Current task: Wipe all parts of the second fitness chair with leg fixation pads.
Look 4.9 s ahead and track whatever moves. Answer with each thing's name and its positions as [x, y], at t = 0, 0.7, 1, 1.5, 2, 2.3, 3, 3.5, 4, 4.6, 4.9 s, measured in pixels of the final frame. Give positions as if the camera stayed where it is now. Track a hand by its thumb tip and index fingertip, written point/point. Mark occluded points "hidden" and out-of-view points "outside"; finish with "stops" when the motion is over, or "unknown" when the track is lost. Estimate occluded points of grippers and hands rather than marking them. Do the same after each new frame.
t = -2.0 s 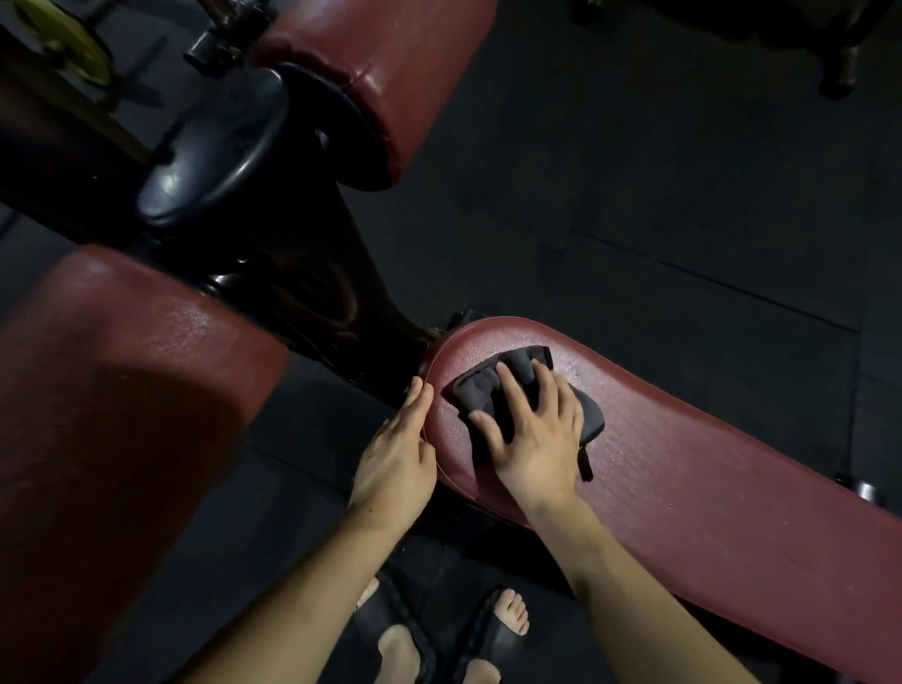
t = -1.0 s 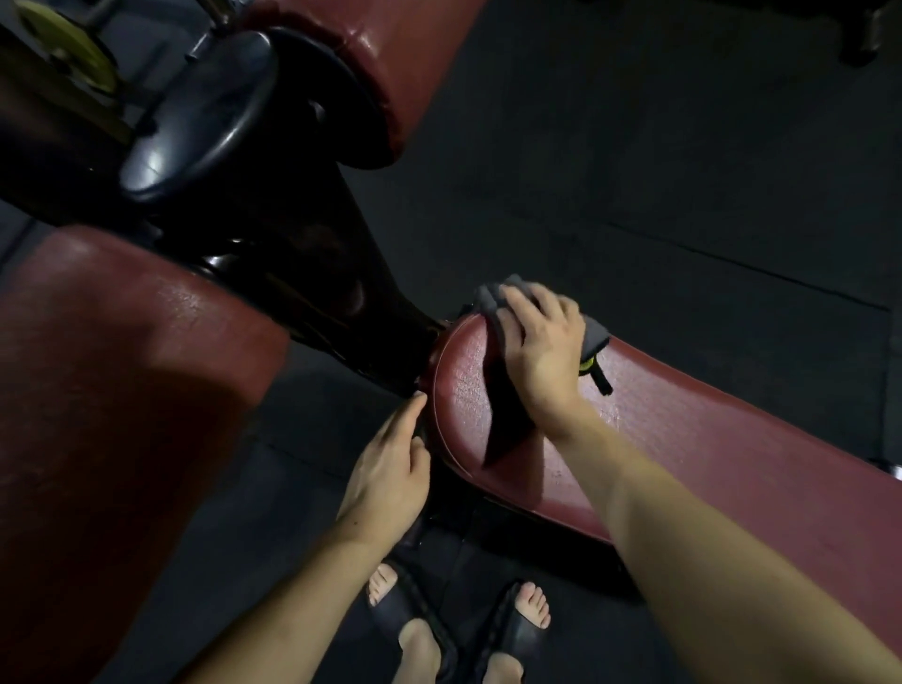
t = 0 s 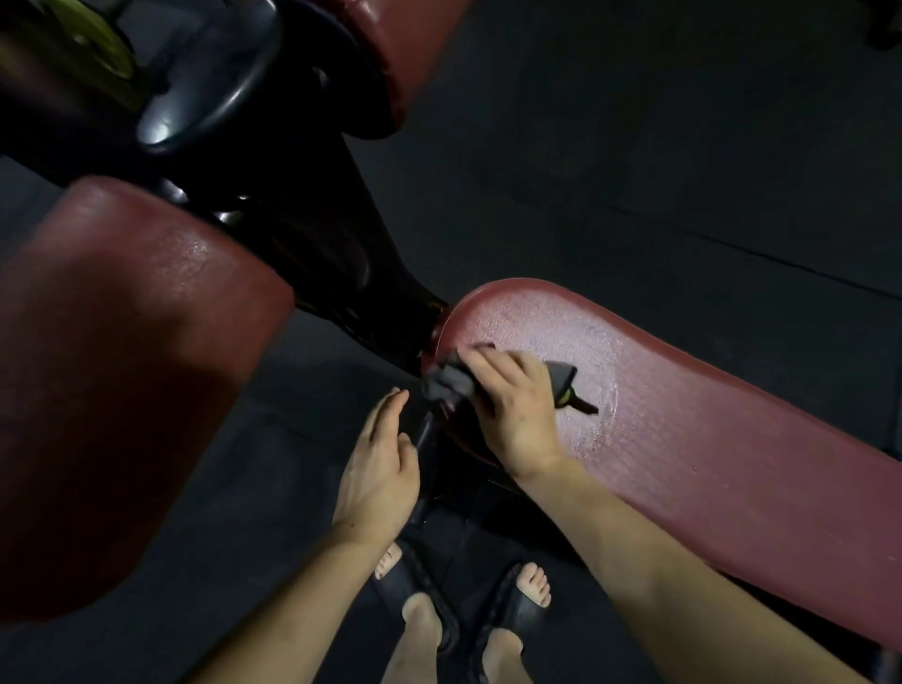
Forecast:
gray and yellow cleaning cloth: [486, 382] [504, 355] [665, 384] [615, 349] [594, 335] [661, 383] [579, 358] [600, 413] [590, 452] [543, 449] [655, 504]
left hand: [401, 434]/[405, 387] [434, 431]/[443, 377] [486, 372]/[500, 333] [498, 331]/[493, 305] [503, 339]/[500, 306] [508, 352]/[510, 317] [504, 350]/[510, 315] [501, 351]/[511, 320] [500, 350]/[510, 322] [498, 350]/[511, 325] [500, 351]/[514, 330]
right hand: [465, 377]/[465, 347] [483, 336]/[487, 312] [663, 357]/[672, 338] [611, 334]/[612, 309] [586, 331]/[592, 302] [649, 362]/[663, 346] [562, 350]/[572, 322] [582, 398]/[599, 377] [571, 433]/[587, 411] [521, 435]/[542, 409] [648, 496]/[664, 472]

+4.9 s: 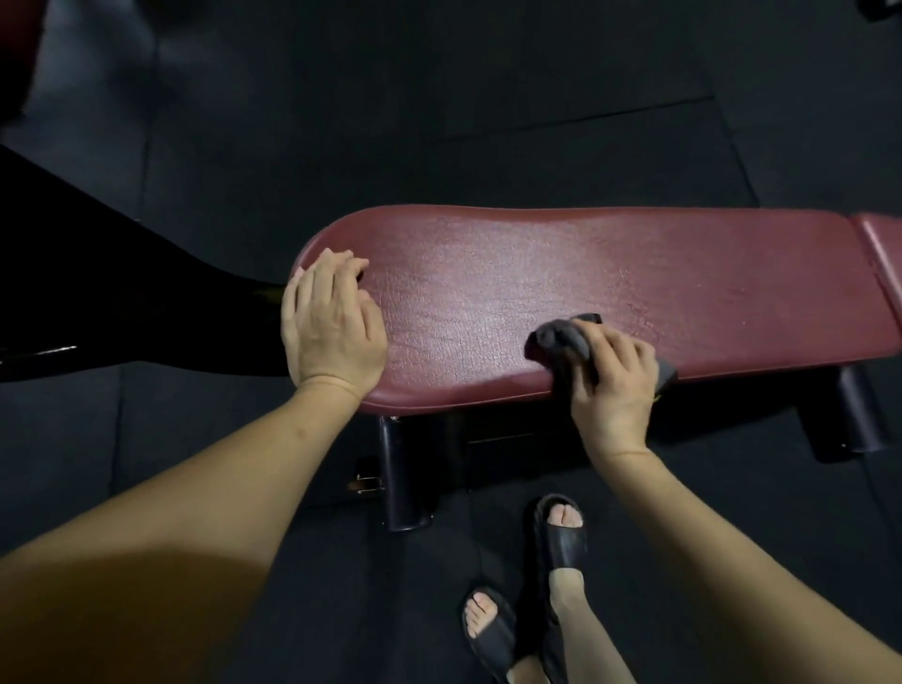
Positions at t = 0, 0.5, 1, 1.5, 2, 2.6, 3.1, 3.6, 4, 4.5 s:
gray and yellow cleaning cloth: [585, 355] [565, 351] [483, 306] [575, 310] [590, 228] [617, 238] [587, 216] [598, 218] [649, 216] [684, 239]
left hand: [354, 294]/[360, 267] [359, 295]/[364, 271] [364, 304]/[368, 272] [442, 298]/[445, 276] [529, 266]/[518, 238] [538, 270]/[527, 246] [544, 272]/[526, 247] stops
right hand: [575, 352]/[577, 321] [550, 347]/[548, 320] [455, 300]/[455, 281] [551, 300]/[551, 279] [578, 215]/[568, 199] [602, 230]/[599, 214] [571, 202]/[562, 191] [574, 212]/[569, 197] [631, 201]/[625, 191] [663, 219]/[671, 202]

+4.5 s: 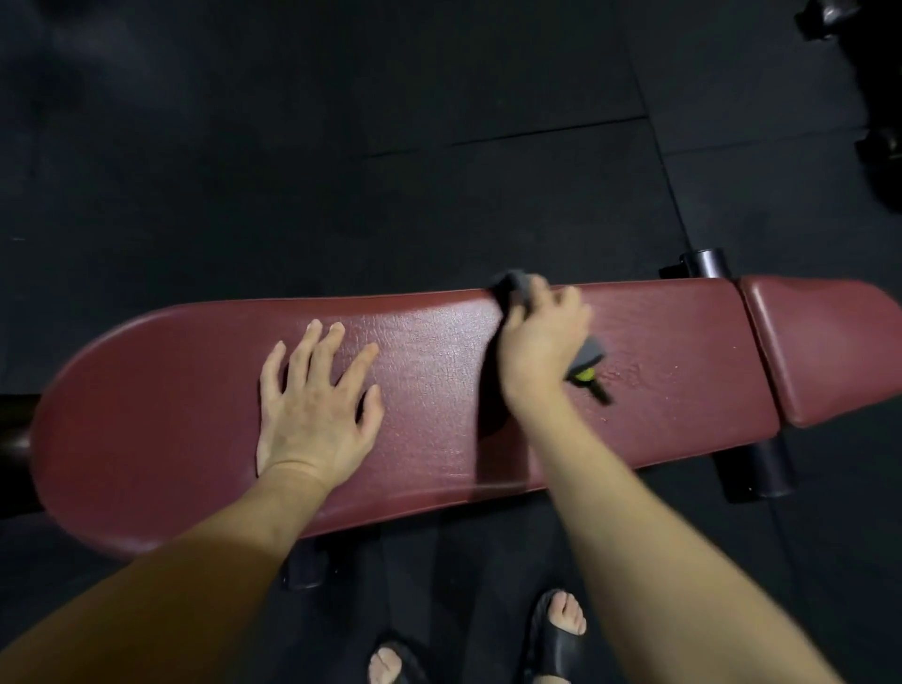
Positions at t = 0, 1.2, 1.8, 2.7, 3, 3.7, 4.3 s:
gray and yellow cleaning cloth: [543, 329] [442, 391] [458, 437] [545, 454] [486, 466] [558, 444] [656, 393]
left hand: [369, 386]/[362, 347] [368, 380]/[362, 345] [368, 380]/[364, 351] [372, 452]/[383, 426] [376, 449]/[383, 425] [382, 443]/[384, 418] [548, 351]/[554, 330]
right hand: [519, 306]/[530, 285] [418, 387]/[430, 349] [434, 435]/[445, 397] [525, 456]/[551, 425] [481, 468]/[488, 429] [550, 438]/[555, 410] [670, 373]/[672, 352]

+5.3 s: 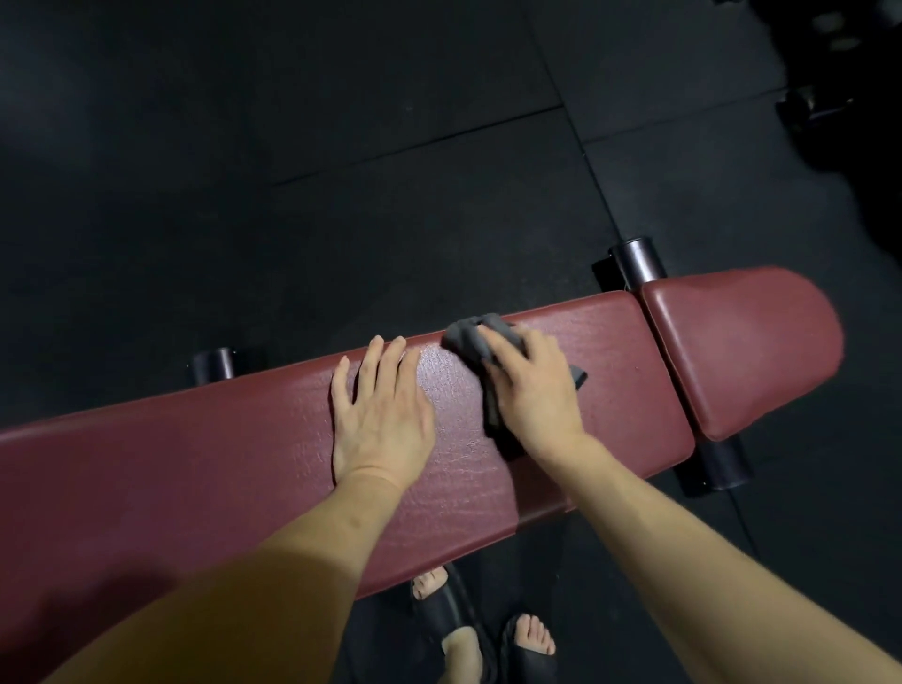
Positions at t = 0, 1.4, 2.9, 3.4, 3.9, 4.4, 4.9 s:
gray and yellow cleaning cloth: [500, 360] [547, 343] [576, 380] [591, 387] [600, 415] [605, 443] [623, 455]
left hand: [414, 389]/[403, 348] [415, 386]/[404, 351] [417, 389]/[407, 353] [419, 392]/[409, 353] [423, 432]/[431, 394] [431, 468]/[428, 425] [433, 467]/[429, 422]
right hand: [491, 356]/[487, 326] [532, 335]/[543, 298] [565, 374]/[586, 339] [579, 385]/[601, 349] [591, 418]/[612, 380] [600, 458]/[621, 415] [624, 461]/[643, 424]

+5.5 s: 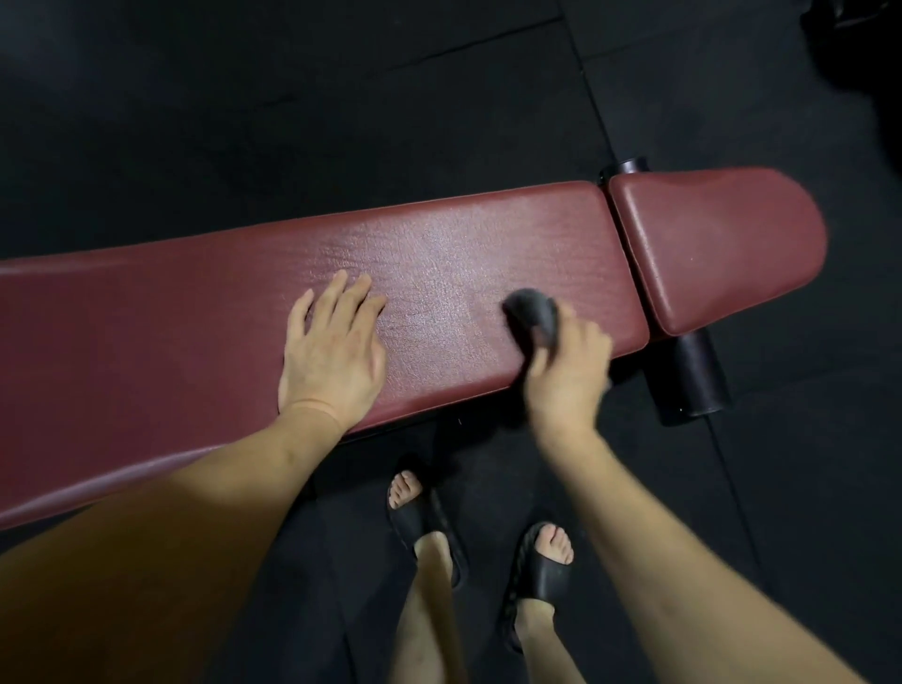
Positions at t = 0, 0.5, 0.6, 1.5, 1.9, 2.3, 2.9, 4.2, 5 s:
gray and yellow cleaning cloth: [544, 327] [563, 319] [563, 319] [527, 233] [514, 198] [591, 200] [612, 258] [630, 313] [534, 315]
left hand: [369, 333]/[371, 295] [372, 334]/[371, 296] [373, 335]/[371, 296] [456, 256]/[460, 227] [457, 259]/[459, 230] [466, 256]/[467, 227] [490, 263]/[481, 230] [481, 289]/[489, 257] [450, 296]/[460, 260]
right hand: [543, 347]/[559, 304] [572, 316]/[575, 284] [575, 315]/[577, 287] [509, 235]/[518, 203] [511, 194]/[501, 173] [578, 189]/[575, 169] [611, 261]/[614, 232] [627, 308]/[625, 285] [522, 322]/[517, 287]

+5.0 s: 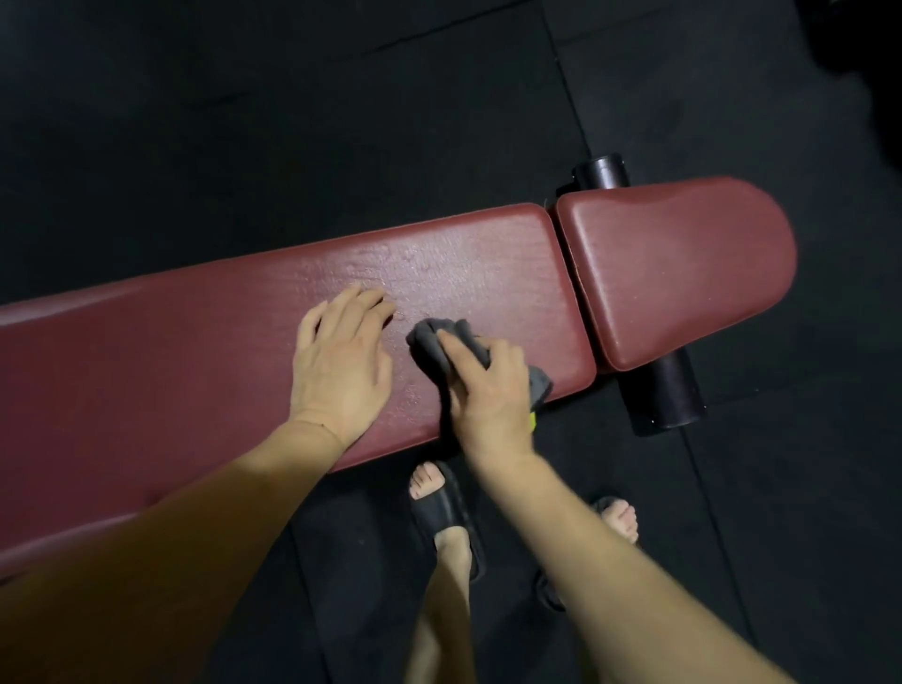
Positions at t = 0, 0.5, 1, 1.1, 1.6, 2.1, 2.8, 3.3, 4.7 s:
gray and yellow cleaning cloth: [465, 361] [409, 277] [378, 260] [462, 238] [314, 338] [293, 376] [428, 392] [718, 332] [663, 283]
left hand: [371, 345]/[383, 304] [303, 305]/[290, 260] [269, 311]/[268, 268] [273, 314]/[271, 273] [176, 386]/[178, 344] [133, 438]/[132, 387] [292, 412]/[288, 357] [608, 382]/[589, 333] [584, 288]/[573, 251]
right hand: [453, 367]/[445, 332] [387, 269]/[382, 248] [358, 263]/[349, 236] [443, 224]/[439, 202] [278, 351]/[291, 352] [283, 387]/[249, 358] [433, 399]/[406, 377] [718, 326]/[713, 299] [658, 281]/[647, 255]

